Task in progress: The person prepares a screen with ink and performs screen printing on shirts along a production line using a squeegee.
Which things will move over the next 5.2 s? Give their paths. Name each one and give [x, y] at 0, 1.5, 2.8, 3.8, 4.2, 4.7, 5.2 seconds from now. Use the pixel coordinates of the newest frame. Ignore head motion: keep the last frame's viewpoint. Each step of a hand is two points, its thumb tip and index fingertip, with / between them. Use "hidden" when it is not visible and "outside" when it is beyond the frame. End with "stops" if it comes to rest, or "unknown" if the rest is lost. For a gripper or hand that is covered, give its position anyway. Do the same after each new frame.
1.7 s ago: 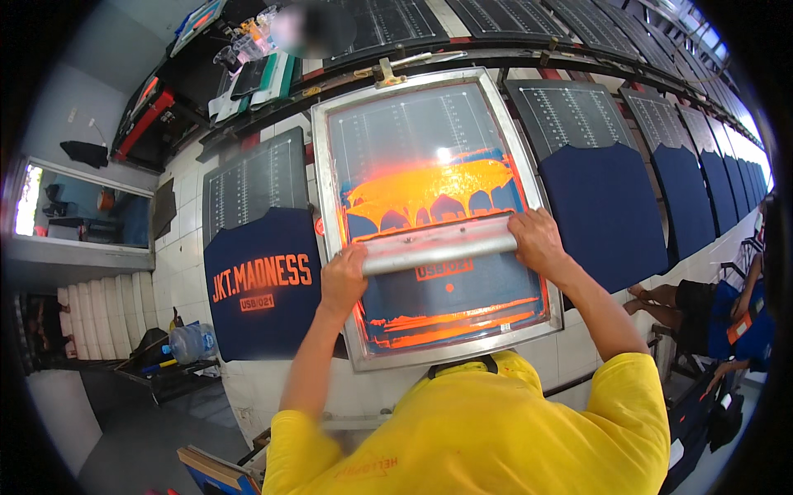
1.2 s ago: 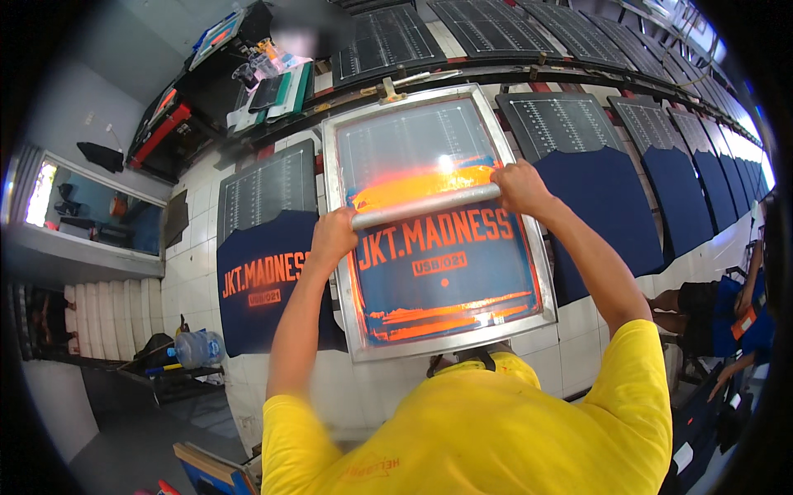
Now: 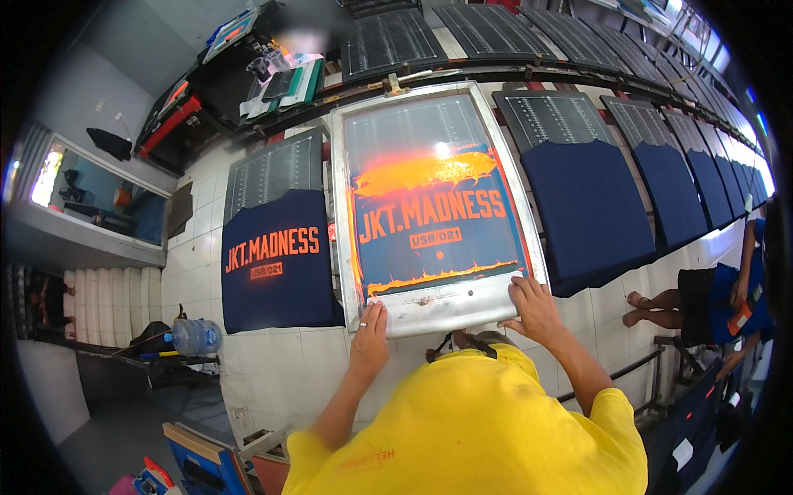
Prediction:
aluminium-framed printing screen: [430, 202] [429, 197] [511, 154] [557, 132] [560, 133] [573, 133] [592, 146]
metal-handled squeegee: [446, 306] [443, 314] [539, 271] [587, 237] [588, 239] [589, 243] [595, 250]
left hand: [382, 335]/[383, 310] [337, 296]/[341, 301] [434, 263]/[432, 263] [517, 211]/[505, 214] [519, 213]/[508, 215] [522, 212]/[512, 213] [534, 217]/[524, 217]
right hand: [506, 323]/[514, 290] [539, 250]/[536, 248] [614, 206]/[607, 207] [642, 184]/[636, 191] [643, 187]/[637, 193] [648, 197]/[643, 206] [657, 212]/[650, 217]

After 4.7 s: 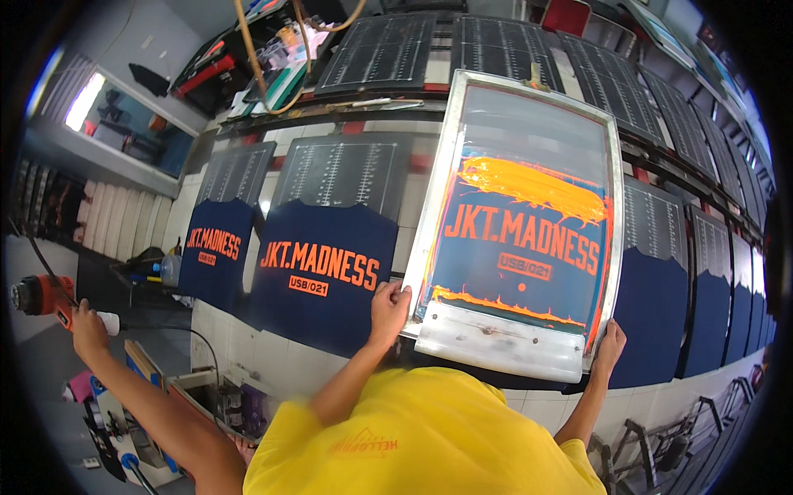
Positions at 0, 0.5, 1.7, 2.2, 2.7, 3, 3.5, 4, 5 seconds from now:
aluminium-framed printing screen: [524, 215] [547, 240] [529, 298] [529, 279] [530, 270] [529, 272] [528, 271] [528, 285] [523, 273]
metal-handled squeegee: [501, 343] [508, 352] [487, 387] [498, 368] [501, 360] [498, 362] [498, 362] [504, 368] [528, 235]
left hand: [409, 290]/[404, 285] [423, 298]/[419, 292] [393, 356]/[391, 349] [401, 341]/[401, 337] [404, 332]/[402, 326] [401, 334]/[403, 331] [406, 330]/[401, 329] [442, 403]/[442, 411] [490, 381]/[487, 394]
right hand: [611, 320]/[601, 328] [616, 342]/[606, 342] [594, 363]/[588, 368] [600, 344]/[595, 346] [604, 338]/[597, 342] [603, 339]/[596, 343] [602, 335]/[595, 337] [531, 399]/[524, 380] [546, 258]/[547, 245]

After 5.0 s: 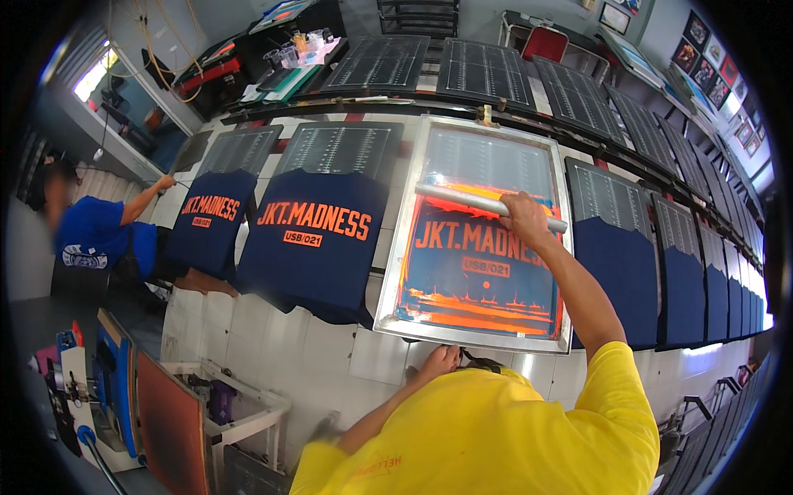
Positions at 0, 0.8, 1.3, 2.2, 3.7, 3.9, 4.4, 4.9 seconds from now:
metal-handled squeegee: [489, 207] [481, 288] [501, 224] [479, 327] [474, 333] [474, 333] [476, 330] [486, 301]
left hand: [458, 344]/[456, 361] [455, 347]/[453, 362] [452, 347]/[447, 364] [449, 345]/[444, 360] [373, 292]/[370, 291] [372, 293]/[369, 291] [404, 340]/[411, 316] [412, 297]/[417, 290]
right hand: [504, 220]/[504, 207] [495, 298]/[498, 283] [517, 234]/[518, 222] [497, 341]/[502, 327] [566, 307]/[566, 301] [564, 308]/[564, 302] [532, 362]/[542, 327] [548, 321]/[549, 310]

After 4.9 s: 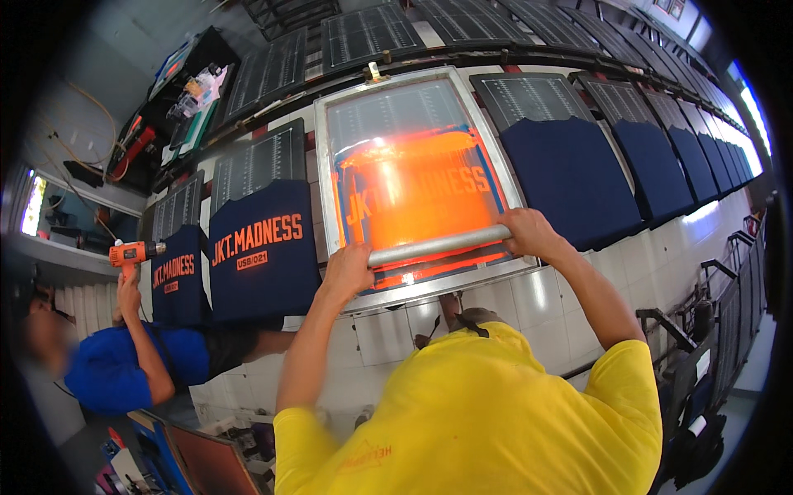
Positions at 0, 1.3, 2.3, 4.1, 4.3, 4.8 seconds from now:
metal-handled squeegee: [439, 246] [419, 169] [422, 238] [416, 193] [411, 175] [407, 154]
left hand: [362, 272]/[364, 263] [355, 192]/[359, 179] [352, 255]/[357, 240] [348, 213]/[353, 196] [343, 193]/[353, 179] [330, 181]/[336, 170]
right hand: [510, 241]/[507, 230] [483, 156]/[477, 149] [496, 233]/[486, 218] [484, 185]/[479, 174] [478, 164]/[475, 157] [483, 138]/[480, 132]

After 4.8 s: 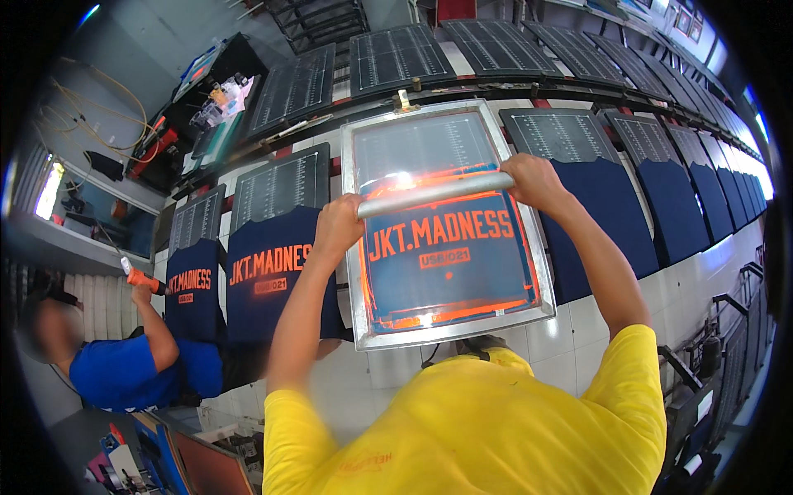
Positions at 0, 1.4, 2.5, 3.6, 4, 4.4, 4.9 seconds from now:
aluminium-framed printing screen: [439, 220] [437, 218] [437, 219] [546, 195] [578, 194] stops
metal-handled squeegee: [435, 194] [455, 323] [455, 323] [580, 302] [607, 290] stops
left hand: [355, 216]/[362, 205] [350, 317]/[346, 311] [346, 305]/[351, 308] [475, 295]/[470, 294] [526, 276]/[520, 277] [521, 279]/[516, 279] [519, 275]/[512, 276]
right hand: [512, 182]/[509, 176] [547, 273]/[545, 266] [543, 265]/[542, 264] [637, 241]/[630, 247] [656, 238]/[651, 243] [655, 240]/[654, 251] [650, 238]/[647, 247]

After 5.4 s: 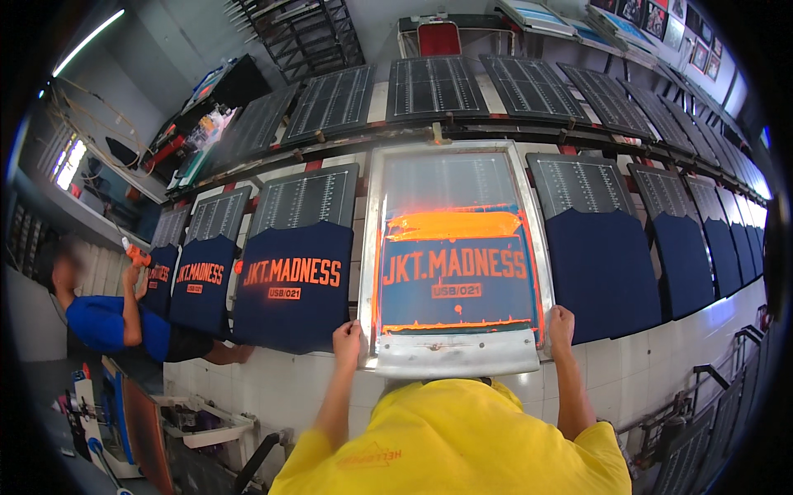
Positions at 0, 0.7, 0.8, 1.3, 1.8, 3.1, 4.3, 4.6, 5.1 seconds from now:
metal-handled squeegee: [457, 355] [457, 354] [454, 355] [454, 351] [458, 335] [448, 261] [466, 267] [464, 336] [463, 351]
left hand: [357, 322]/[359, 324] [361, 318]/[360, 324] [361, 318]/[360, 324] [353, 327]/[357, 327] [438, 375]/[449, 379] [446, 371]/[447, 385] [440, 370]/[440, 386] [441, 368]/[439, 387] [442, 374]/[447, 384]
right hand: [555, 310]/[552, 320] [555, 304]/[551, 310] [551, 304]/[548, 310] [518, 328]/[522, 310] [483, 343]/[477, 327] [468, 265]/[466, 254] [485, 270]/[485, 262] [485, 344]/[483, 333] [473, 377]/[479, 348]

